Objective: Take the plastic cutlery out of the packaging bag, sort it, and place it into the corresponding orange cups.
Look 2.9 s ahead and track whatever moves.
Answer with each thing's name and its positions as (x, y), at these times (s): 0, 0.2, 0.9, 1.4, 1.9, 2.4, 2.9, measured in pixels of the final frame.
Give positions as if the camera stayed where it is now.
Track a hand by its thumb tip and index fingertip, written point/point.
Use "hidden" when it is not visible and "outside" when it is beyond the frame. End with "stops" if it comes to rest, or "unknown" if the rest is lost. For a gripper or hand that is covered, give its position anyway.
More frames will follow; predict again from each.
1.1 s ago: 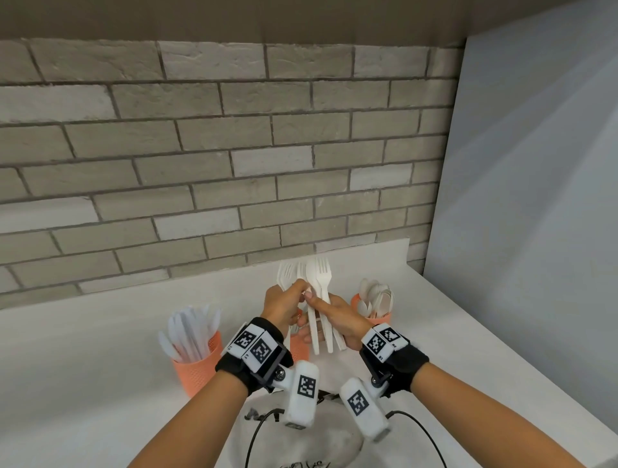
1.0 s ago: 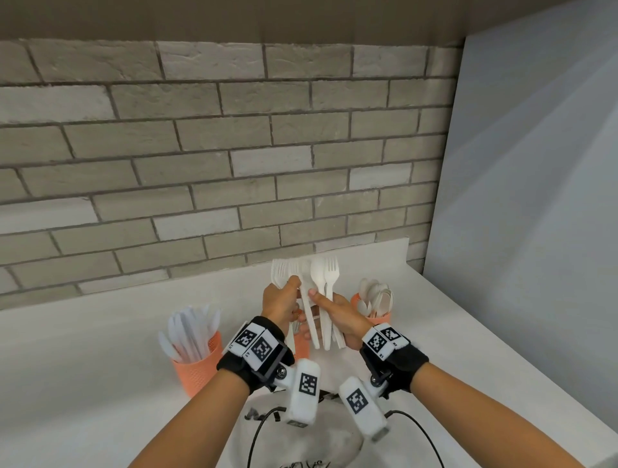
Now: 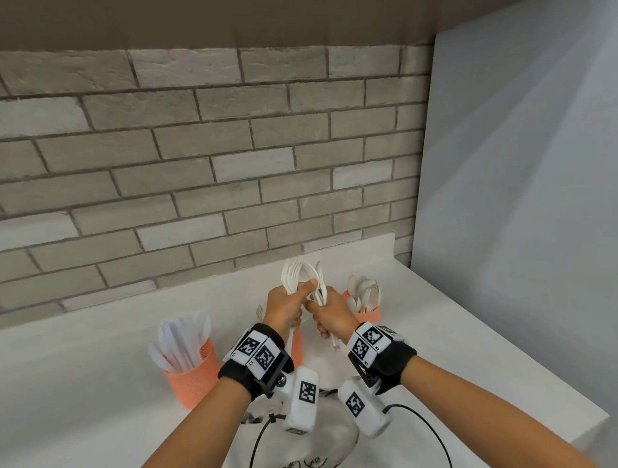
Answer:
bunch of white plastic forks: (291, 286) (293, 285) (261, 267) (235, 285) (244, 281) (272, 308) hidden
bunch of white plastic spoons: (321, 290) (322, 291) (318, 287) (328, 282) (340, 269) (349, 268) (355, 259)
left hand: (315, 279)/(309, 294) (319, 281)/(313, 293) (277, 261)/(284, 263) (245, 274)/(251, 285) (257, 264)/(261, 291) (277, 291)/(275, 291) (290, 289)/(273, 283)
right hand: (304, 299)/(308, 297) (306, 301)/(307, 295) (298, 289)/(312, 295) (319, 282)/(319, 294) (337, 267)/(332, 285) (336, 270)/(344, 276) (345, 259)/(352, 277)

